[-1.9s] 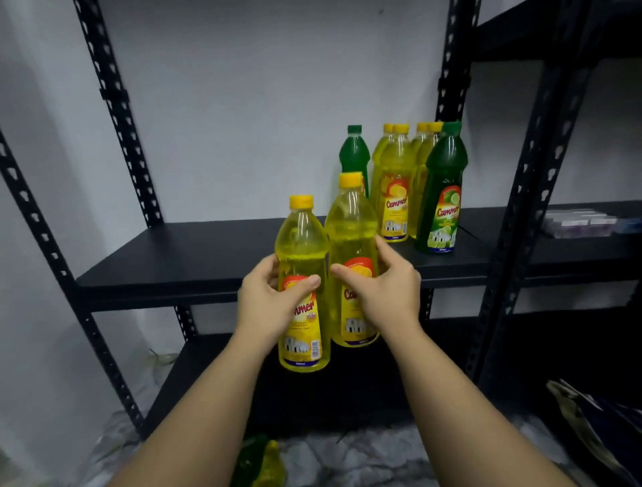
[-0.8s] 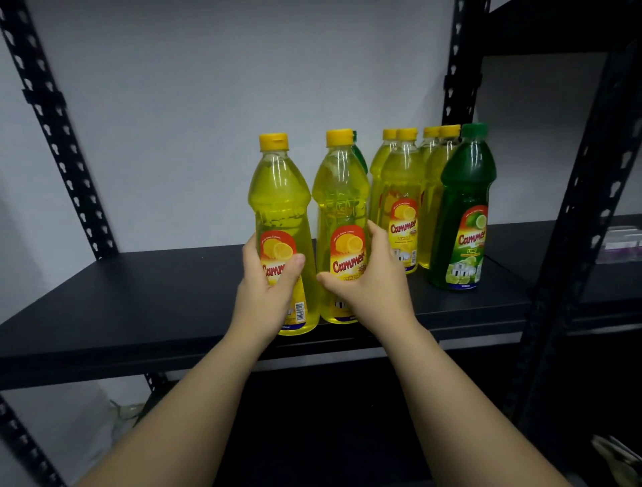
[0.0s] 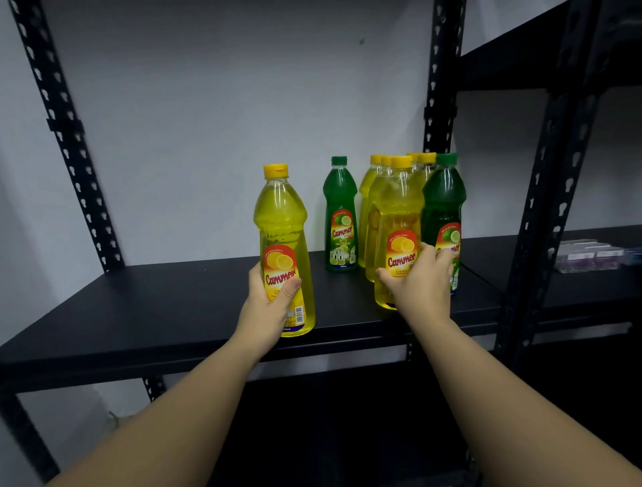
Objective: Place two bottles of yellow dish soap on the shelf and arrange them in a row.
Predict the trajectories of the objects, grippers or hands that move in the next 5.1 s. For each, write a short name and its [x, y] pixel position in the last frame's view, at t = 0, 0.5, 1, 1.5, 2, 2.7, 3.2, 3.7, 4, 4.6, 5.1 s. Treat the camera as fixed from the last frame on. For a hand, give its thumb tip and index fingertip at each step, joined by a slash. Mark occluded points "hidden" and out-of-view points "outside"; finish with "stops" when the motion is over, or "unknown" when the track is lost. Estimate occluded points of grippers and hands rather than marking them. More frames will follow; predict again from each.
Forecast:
yellow dish soap bottle: [284, 252] [284, 252] [301, 245] [339, 227] [345, 222] [346, 228] stops
left hand: [295, 274]/[276, 260] [295, 274]/[274, 261] [318, 290]/[291, 258] [350, 269]/[324, 252] [358, 262]/[334, 248] [332, 304]/[316, 278] [239, 454]/[226, 418] outside outside outside outside
right hand: [379, 267]/[424, 244] [380, 264]/[424, 243] [386, 312]/[407, 306] [386, 322]/[407, 309] [386, 322]/[407, 309] [379, 329]/[398, 311] [273, 448]/[295, 405] outside outside outside outside

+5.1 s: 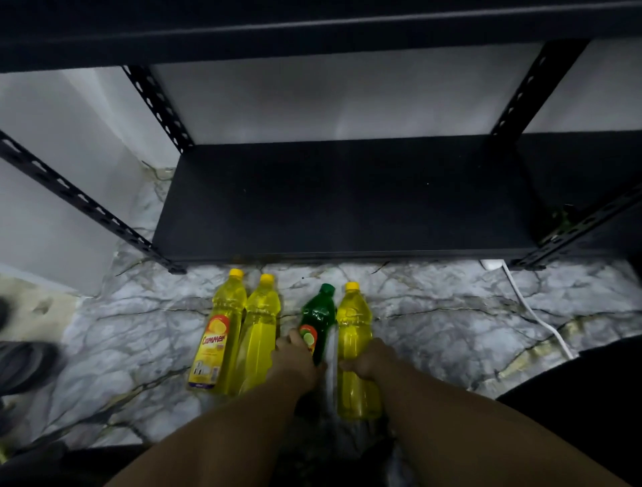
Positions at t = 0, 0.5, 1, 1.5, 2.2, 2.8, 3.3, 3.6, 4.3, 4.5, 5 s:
yellow dish soap bottle: [259, 336] [258, 330] [258, 333] [211, 431] hidden hidden outside outside hidden outside outside
yellow dish soap bottle: [356, 351] [358, 351] [359, 337] [362, 256] outside outside outside outside outside outside outside
green dish soap bottle: [313, 336] [308, 350] stops
left hand: [327, 360]/[290, 332] [281, 332]/[237, 318] [287, 334]/[244, 310] [294, 284]/[248, 265] outside unknown
right hand: [335, 357]/[374, 341] [333, 341]/[377, 327] [336, 330]/[366, 321] [336, 254]/[379, 229] unknown

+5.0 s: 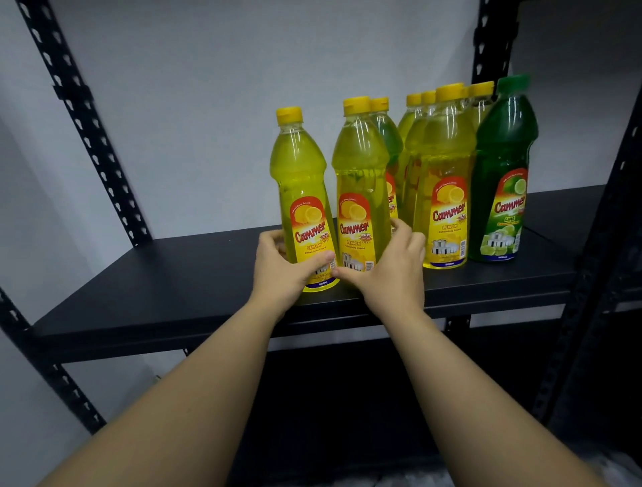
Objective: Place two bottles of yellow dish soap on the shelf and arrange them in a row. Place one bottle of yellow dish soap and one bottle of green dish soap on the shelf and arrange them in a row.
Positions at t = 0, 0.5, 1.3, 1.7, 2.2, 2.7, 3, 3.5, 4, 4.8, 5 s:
yellow dish soap bottle: [304, 202] [302, 202] [302, 202] [318, 190] [329, 176] stops
yellow dish soap bottle: [361, 193] [380, 190] [388, 188] stops
left hand: [335, 252]/[291, 232] [327, 249]/[292, 232] [322, 256]/[290, 235] [332, 241]/[304, 230] [343, 229]/[322, 217] [338, 241]/[307, 224] [257, 312]/[235, 273] [202, 458]/[166, 419] outside outside outside
right hand: [334, 265]/[396, 219] [367, 257]/[414, 218] [373, 259]/[417, 233] [378, 292]/[399, 284] [382, 293]/[398, 280] [372, 291]/[391, 279] [298, 327]/[314, 301] [252, 459]/[284, 406] outside outside outside/[328, 471]

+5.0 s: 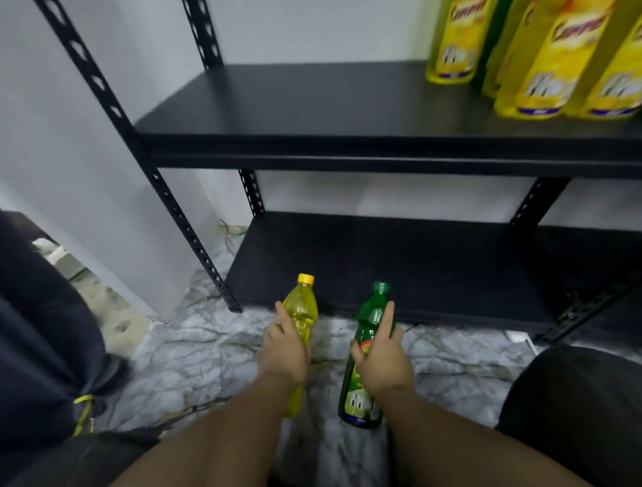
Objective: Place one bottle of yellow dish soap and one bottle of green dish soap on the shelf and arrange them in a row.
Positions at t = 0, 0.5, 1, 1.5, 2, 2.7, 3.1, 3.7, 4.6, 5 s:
yellow dish soap bottle: [297, 341] [334, 331] [375, 201] outside outside outside outside outside outside outside
green dish soap bottle: [368, 355] [440, 359] [600, 256] outside outside outside outside outside outside outside
left hand: [311, 335]/[272, 302] [355, 298]/[291, 252] [399, 180]/[302, 106] outside outside [361, 27]/[329, 41] [375, 67]/[335, 51] [368, 92]/[315, 54] [281, 61]/[242, 57] [285, 64]/[250, 55]
right hand: [354, 340]/[394, 302] [392, 306]/[464, 250] [426, 202]/[586, 83] outside outside [413, 52]/[450, 39] [402, 71]/[441, 49] [386, 75]/[436, 53] [382, 83]/[428, 52] [378, 80]/[423, 56]

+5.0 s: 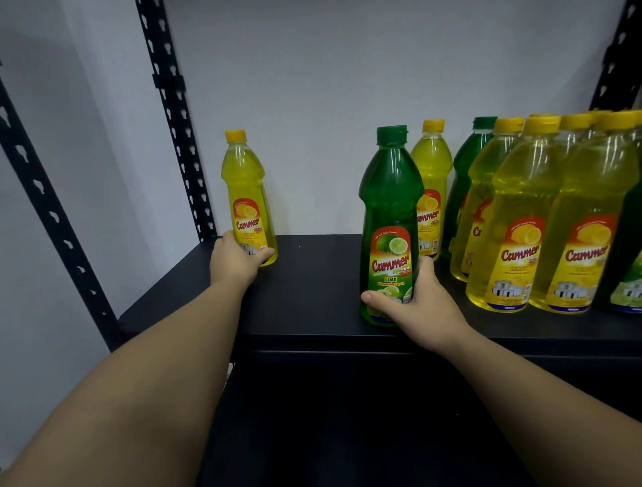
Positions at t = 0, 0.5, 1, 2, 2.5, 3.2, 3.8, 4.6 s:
yellow dish soap bottle: [431, 191] [431, 191] [431, 191] [431, 191] [431, 191] [431, 191] [426, 191] [401, 195]
green dish soap bottle: [390, 227] [379, 227] [378, 226] [332, 199] stops
left hand: [273, 248]/[242, 239] [280, 245]/[247, 242] [274, 281]/[255, 270] [274, 288]/[260, 275] stops
right hand: [363, 294]/[398, 262] [353, 303]/[388, 263] [353, 305]/[387, 263] [316, 259]/[350, 243] [316, 253]/[347, 241] [320, 252]/[353, 240] [393, 242]/[443, 230] [387, 242]/[425, 235]

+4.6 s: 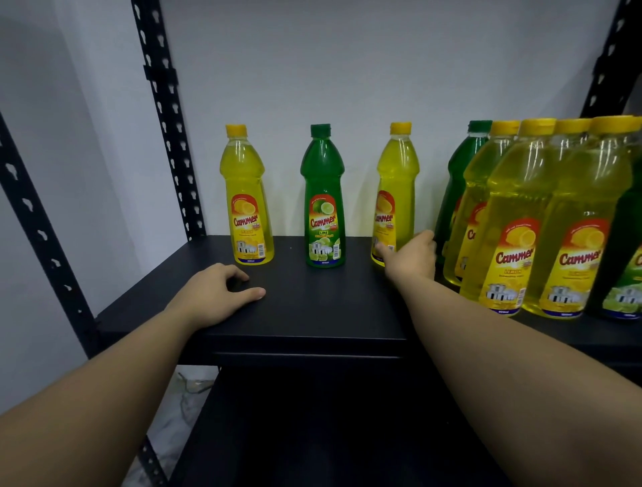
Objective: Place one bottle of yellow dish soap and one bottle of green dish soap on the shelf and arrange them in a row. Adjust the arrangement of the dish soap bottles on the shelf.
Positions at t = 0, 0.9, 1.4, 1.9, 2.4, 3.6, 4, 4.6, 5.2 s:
yellow dish soap bottle: [395, 197] [308, 215] [252, 209] [240, 210] [240, 209] [231, 211] stops
yellow dish soap bottle: [516, 221] [516, 221] [516, 221] [516, 221] [516, 221] [516, 221] [516, 221] [519, 225] [487, 221]
left hand: [263, 289]/[248, 279] [264, 291]/[245, 273] [261, 291]/[234, 296] [233, 264]/[220, 248] [231, 260]/[222, 247] [244, 291]/[228, 278] [308, 319]/[300, 306] [341, 322]/[326, 307] [341, 321]/[325, 306]
right hand: [380, 244]/[418, 238] [298, 280]/[317, 257] [247, 271]/[271, 252] [229, 270]/[256, 257] [237, 276]/[258, 261] [271, 309]/[291, 284] [394, 330]/[408, 329] [493, 296]/[528, 283] [456, 280]/[505, 269]

